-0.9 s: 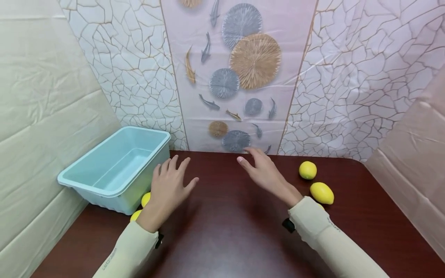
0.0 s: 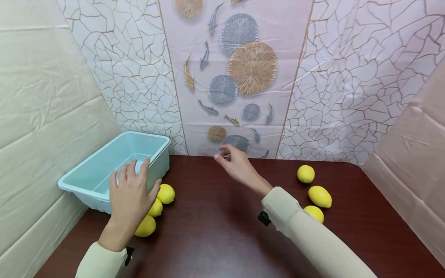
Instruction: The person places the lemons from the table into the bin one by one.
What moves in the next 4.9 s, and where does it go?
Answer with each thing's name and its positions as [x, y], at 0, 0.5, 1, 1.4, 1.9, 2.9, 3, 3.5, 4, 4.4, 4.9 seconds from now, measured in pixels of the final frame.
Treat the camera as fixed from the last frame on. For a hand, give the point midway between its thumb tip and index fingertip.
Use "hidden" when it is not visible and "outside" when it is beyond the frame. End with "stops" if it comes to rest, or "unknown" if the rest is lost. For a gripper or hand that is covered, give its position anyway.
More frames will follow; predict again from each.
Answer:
light blue plastic bin: [118, 171] [118, 171] [118, 171] [117, 171] [118, 168] [124, 152] [127, 151] [140, 152] [152, 155] [170, 154] [191, 154]
left hand: [158, 169] [138, 176] [133, 182] [137, 187] [138, 190] [135, 187] [136, 186] [140, 192] [141, 194] [147, 187] [155, 168]
right hand: [221, 152] [205, 154] [182, 157] [164, 159] [157, 163] [180, 151] [187, 149] [206, 150] [216, 159] [229, 166] [244, 173]

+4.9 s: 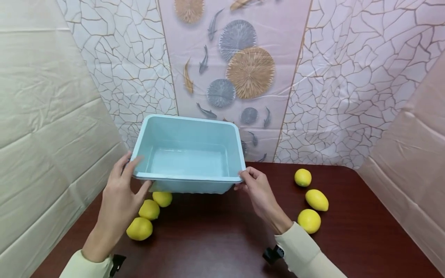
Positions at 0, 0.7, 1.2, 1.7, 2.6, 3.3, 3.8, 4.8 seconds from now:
light blue plastic bin: [190, 156] [211, 163] [220, 166] [227, 172] [233, 178] stops
left hand: [153, 170] [172, 162] [175, 154] [184, 162] [192, 170] [196, 171] stops
right hand: [243, 176] [263, 179] [272, 178] [279, 177] [284, 188] [287, 192] [284, 166] [280, 157]

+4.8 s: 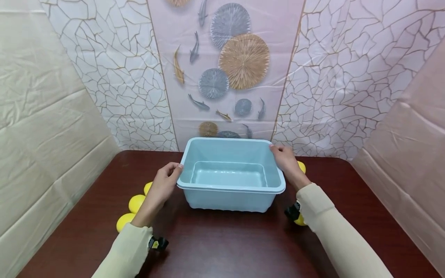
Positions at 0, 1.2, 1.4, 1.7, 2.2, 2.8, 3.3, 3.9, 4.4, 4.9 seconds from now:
left hand: [188, 166] [188, 167] [188, 167] [181, 168] [175, 170] [171, 180] [164, 186] [166, 190] [166, 193] [165, 188]

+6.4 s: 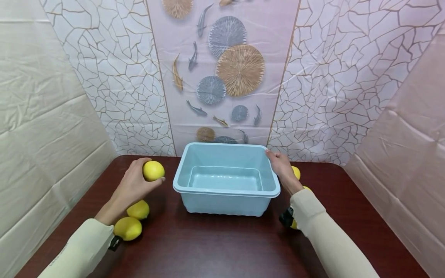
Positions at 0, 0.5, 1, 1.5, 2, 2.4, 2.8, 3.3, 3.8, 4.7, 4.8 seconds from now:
yellow lemon: [154, 171] [157, 165] [164, 161] [168, 160] [174, 158] [182, 158] [188, 160] [192, 163] [197, 167] [203, 177] [205, 178]
left hand: [162, 169] [166, 162] [172, 159] [176, 158] [182, 156] [190, 157] [197, 159] [201, 163] [206, 167] [212, 176] [213, 177]

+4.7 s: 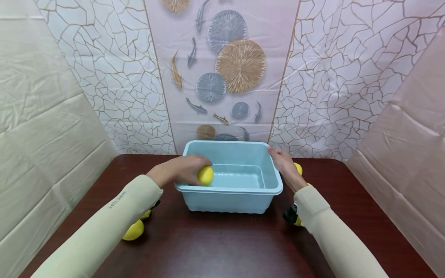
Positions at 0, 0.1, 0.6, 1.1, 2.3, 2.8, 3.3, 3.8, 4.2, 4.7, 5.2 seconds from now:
yellow lemon: [204, 175] [206, 176] [207, 183] [207, 185] [204, 186] stops
left hand: [213, 174] [214, 175] [216, 178] [215, 181] [213, 178] [219, 177] [218, 171] [209, 159] [200, 150] [192, 148] [191, 151]

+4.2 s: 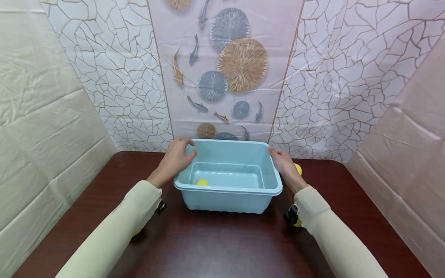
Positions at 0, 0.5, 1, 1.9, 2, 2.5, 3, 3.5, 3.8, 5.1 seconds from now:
left hand: [200, 148] [192, 147] stops
right hand: [273, 153] [274, 154] [274, 153] [273, 152] [272, 152] [278, 153] [288, 162] [302, 179] [304, 184] [301, 194]

